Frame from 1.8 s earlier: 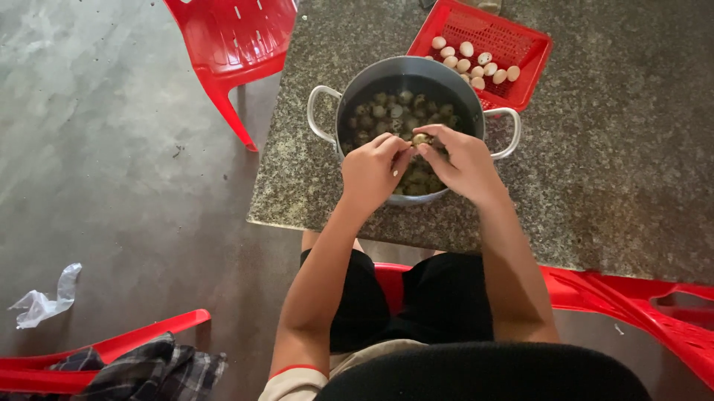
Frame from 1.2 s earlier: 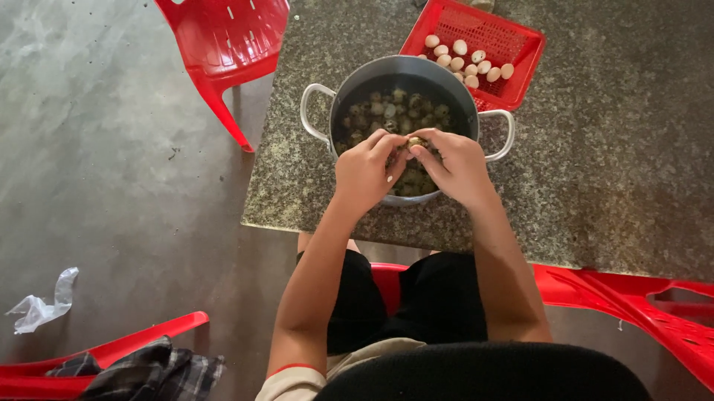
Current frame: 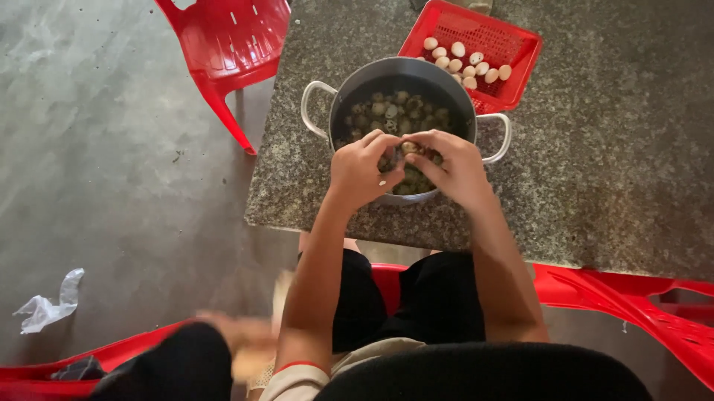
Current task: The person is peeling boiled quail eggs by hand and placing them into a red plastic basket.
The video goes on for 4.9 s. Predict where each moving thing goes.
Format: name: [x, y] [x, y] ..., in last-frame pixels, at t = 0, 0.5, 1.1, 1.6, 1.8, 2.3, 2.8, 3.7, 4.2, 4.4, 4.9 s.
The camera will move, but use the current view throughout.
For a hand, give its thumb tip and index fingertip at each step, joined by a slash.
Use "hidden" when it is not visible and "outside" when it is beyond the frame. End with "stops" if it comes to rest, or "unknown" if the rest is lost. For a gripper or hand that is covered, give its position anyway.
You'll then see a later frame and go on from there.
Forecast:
left hand: [401, 161]/[399, 147] [402, 157]/[399, 158] [408, 156]/[398, 164] [406, 162]/[400, 153] [404, 158]/[397, 159] [404, 153]/[401, 156] [402, 152]/[401, 152] [404, 160]/[392, 172] [411, 153]/[411, 149] [411, 153]/[410, 156] [409, 157]/[403, 159]
right hand: [406, 156]/[407, 140] [410, 148]/[412, 140] [416, 146]/[410, 148] [417, 143]/[410, 147] [418, 142]/[409, 147] [421, 142]/[411, 145] [415, 159]/[411, 142] [415, 156]/[412, 156] [424, 141]/[418, 163] [423, 142]/[418, 163] [418, 143]/[418, 162]

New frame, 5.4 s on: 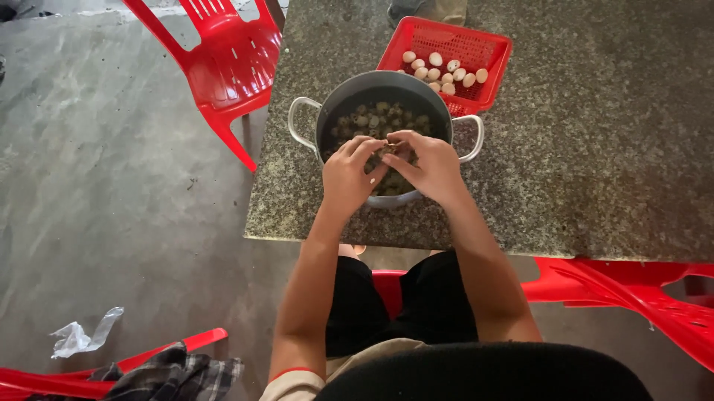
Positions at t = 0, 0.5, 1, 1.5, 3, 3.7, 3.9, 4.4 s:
speckled quail egg: [388, 149] [390, 152] [385, 155] [380, 162] [366, 153] [368, 158] [377, 147] [375, 150]
left hand: [386, 160]/[383, 143] [382, 158]/[381, 150] [375, 159]/[378, 153] [372, 166]/[370, 168] [362, 154]/[357, 158] [361, 160]/[358, 157] [362, 154]/[375, 144] [377, 162]/[370, 151]
right hand: [387, 154]/[388, 139] [396, 152]/[388, 138] [388, 156]/[388, 147] [384, 164]/[385, 155] [370, 160]/[364, 142] [371, 166]/[362, 150] [377, 155]/[380, 138] [378, 147]/[379, 143]

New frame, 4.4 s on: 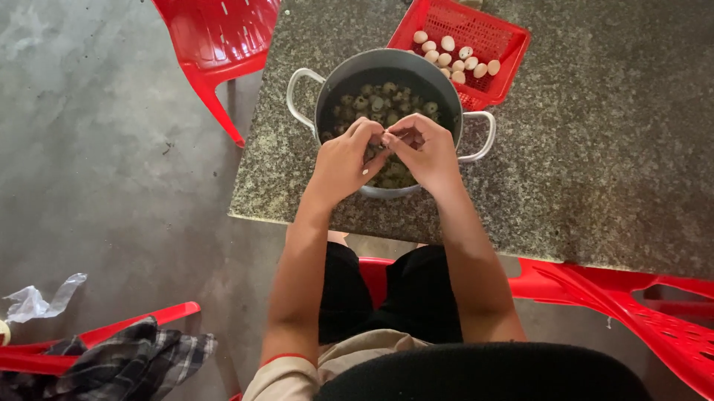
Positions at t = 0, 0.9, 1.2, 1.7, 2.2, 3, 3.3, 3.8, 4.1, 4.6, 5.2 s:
left hand: [386, 152]/[381, 139] [383, 138]/[380, 127] [380, 139]/[374, 133] [381, 142]/[373, 144] [382, 139]/[383, 130] [377, 138]/[371, 137] [373, 140]/[370, 140] [374, 138]/[365, 150] [371, 140]/[362, 145] [378, 142]/[380, 143] [375, 143]/[371, 142]
right hand: [389, 136]/[390, 131] [389, 144]/[381, 119] [393, 139]/[382, 123] [397, 134]/[389, 115] [405, 125]/[399, 103] [382, 135]/[385, 122] [380, 138]/[379, 126] [378, 140]/[375, 132] [381, 143]/[375, 133] [395, 142]/[386, 127] [389, 154]/[379, 135]

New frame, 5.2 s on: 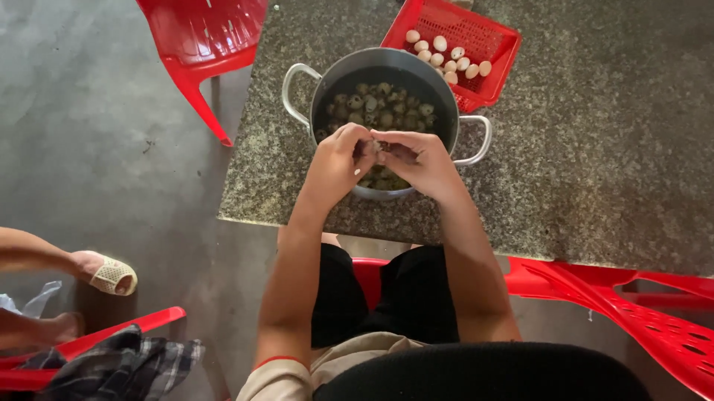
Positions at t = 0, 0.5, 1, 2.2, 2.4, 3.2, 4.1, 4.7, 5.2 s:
speckled quail egg: [377, 147] [383, 152] [384, 143] [392, 136] [391, 132] [383, 140] [383, 146] [386, 146] [390, 145]
left hand: [371, 146]/[367, 144] [375, 148]/[381, 151] [370, 148]/[375, 142] [361, 135]/[357, 130] [367, 135]/[379, 120] [372, 141]/[371, 144] [374, 140]/[374, 143] [378, 145]/[376, 153] [378, 143]/[381, 148]
right hand: [384, 157]/[375, 137] [383, 164]/[387, 147] [386, 152]/[386, 134] [388, 142]/[384, 129] [392, 135]/[389, 109] [385, 139]/[378, 126] [382, 149]/[379, 134] [383, 146]/[380, 134] [388, 146]/[384, 135]

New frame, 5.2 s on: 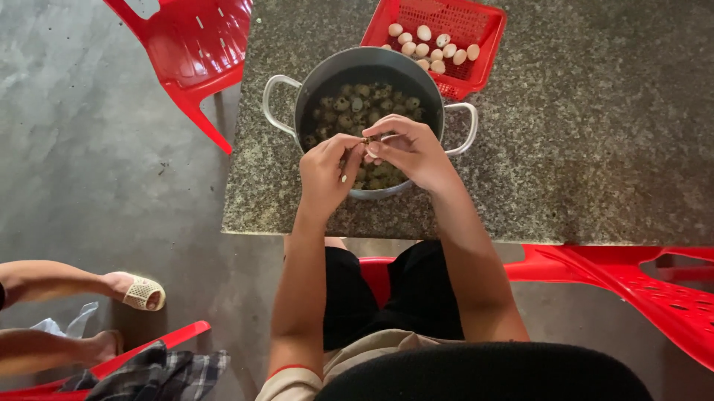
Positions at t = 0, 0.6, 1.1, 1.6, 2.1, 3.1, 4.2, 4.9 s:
speckled quail egg: [371, 145] [369, 145] [371, 151] [375, 139] [377, 129] [364, 141] [363, 136] [366, 144]
left hand: [359, 144]/[363, 149] [360, 145]/[361, 147] [359, 152]/[359, 157] [373, 143]/[369, 137] [367, 140]/[373, 120] [362, 155]/[351, 149] [350, 139]/[353, 131] [359, 146]/[358, 141]
right hand: [369, 146]/[365, 136] [367, 148]/[361, 135] [374, 148]/[365, 145] [375, 150]/[370, 124] [381, 136]/[378, 115] [361, 141]/[358, 130] stops

